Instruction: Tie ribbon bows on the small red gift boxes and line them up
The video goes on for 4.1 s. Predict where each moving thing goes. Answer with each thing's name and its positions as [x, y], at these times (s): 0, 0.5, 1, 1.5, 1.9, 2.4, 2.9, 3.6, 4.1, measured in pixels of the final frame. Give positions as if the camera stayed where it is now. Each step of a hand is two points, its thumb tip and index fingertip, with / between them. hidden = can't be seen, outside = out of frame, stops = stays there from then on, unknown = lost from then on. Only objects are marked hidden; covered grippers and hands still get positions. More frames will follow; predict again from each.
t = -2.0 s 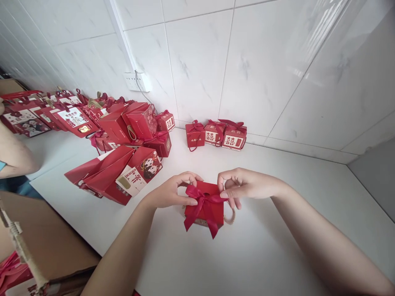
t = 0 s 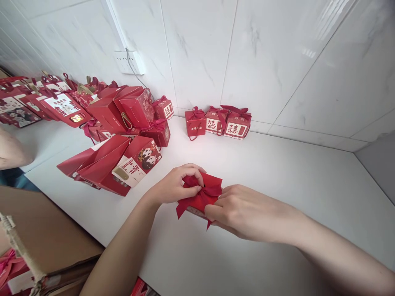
right hand: [219, 212]/[225, 223] [223, 228]/[221, 225] [223, 200]/[226, 193] [220, 197]/[218, 185] [224, 203]/[223, 192] [219, 192]/[226, 194] [226, 195]/[226, 193] [222, 196]/[228, 195] [223, 187]/[225, 185]

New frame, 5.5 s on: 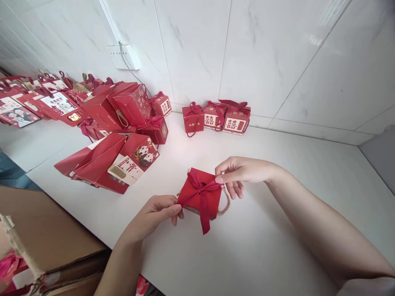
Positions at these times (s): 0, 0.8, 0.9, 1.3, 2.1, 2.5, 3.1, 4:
left hand: [181, 208]/[174, 228] [192, 171]/[196, 167] [192, 177]/[197, 171] [194, 188]/[190, 186] [203, 199]/[185, 199] [201, 191]/[187, 198] [197, 188]/[183, 199] [194, 188]/[180, 198]

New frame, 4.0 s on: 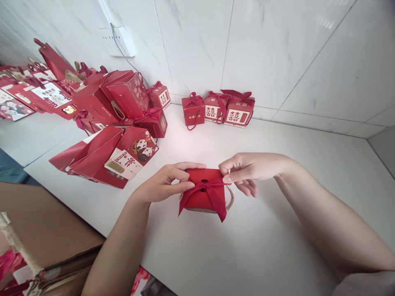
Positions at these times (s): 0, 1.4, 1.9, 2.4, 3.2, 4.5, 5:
left hand: [194, 183]/[179, 194] [184, 195]/[174, 207] [183, 207]/[166, 215] [183, 191]/[174, 206] [182, 190]/[175, 205] [183, 193]/[184, 210] [186, 200]/[174, 210]
right hand: [223, 184]/[236, 184] [222, 182]/[229, 188] [219, 183]/[227, 187] [220, 181]/[229, 185] [219, 179]/[225, 180] [218, 171]/[224, 185] [220, 182]/[226, 186]

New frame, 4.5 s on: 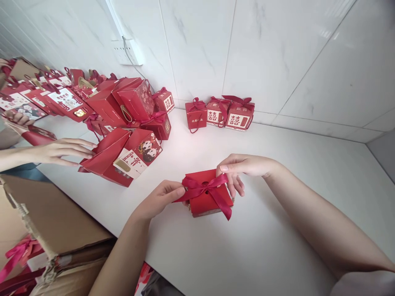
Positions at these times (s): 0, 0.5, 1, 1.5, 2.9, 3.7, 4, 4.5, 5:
left hand: [186, 189]/[187, 206] [189, 196]/[177, 206] [188, 193]/[177, 202] [185, 198]/[177, 211] [212, 191]/[209, 189] [211, 191]/[209, 188] [199, 175]/[200, 175] [198, 181]/[189, 185] [201, 186]/[192, 189]
right hand: [218, 169]/[224, 184] [220, 180]/[227, 185] [219, 179]/[227, 185] [220, 178]/[229, 182] [227, 219]/[240, 245] [241, 235]/[263, 252] [248, 217]/[249, 221] [225, 188]/[228, 186] [224, 189]/[228, 196]

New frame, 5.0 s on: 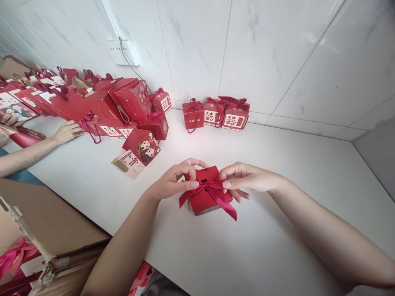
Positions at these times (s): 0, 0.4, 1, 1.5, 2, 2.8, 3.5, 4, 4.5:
small red gift box with ribbon bow: [207, 191] [207, 189] [206, 191] [196, 178] [201, 167] [201, 174] [199, 167] [202, 167] [203, 172]
left hand: [200, 184]/[191, 187] [199, 179]/[186, 188] [198, 182]/[183, 190] [192, 192]/[184, 145] [197, 179]/[190, 143] [191, 171]/[199, 167] [198, 177]/[206, 161] [197, 173]/[205, 162] [195, 174]/[203, 165]
right hand: [222, 186]/[226, 192] [221, 184]/[231, 190] [220, 187]/[233, 191] [218, 169]/[213, 150] [208, 186]/[221, 147] [211, 193]/[202, 191] [209, 183]/[204, 184] [210, 184]/[204, 187] [208, 199]/[204, 194]

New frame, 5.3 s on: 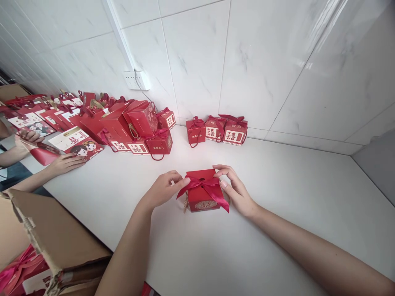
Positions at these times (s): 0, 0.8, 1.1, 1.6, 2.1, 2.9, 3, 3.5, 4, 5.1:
small red gift box with ribbon bow: [203, 191] [211, 196] [211, 197] [214, 194] [214, 190] [213, 192] [211, 193] [214, 193] [212, 193] [209, 193]
left hand: [188, 179]/[183, 190] [196, 194]/[188, 205] [192, 185]/[186, 200] [199, 179]/[187, 191] [197, 180]/[188, 191] [198, 177]/[190, 188] [197, 175]/[196, 176] [209, 187]/[210, 186] [207, 189]/[209, 189] [194, 177]/[192, 174]
right hand: [222, 180]/[215, 179] [217, 182]/[225, 190] [221, 181]/[223, 190] [221, 178]/[227, 191] [224, 177]/[231, 188] [224, 176]/[230, 189] [224, 176]/[228, 189] [220, 178]/[224, 189] [221, 176]/[225, 187] [224, 172]/[222, 174]

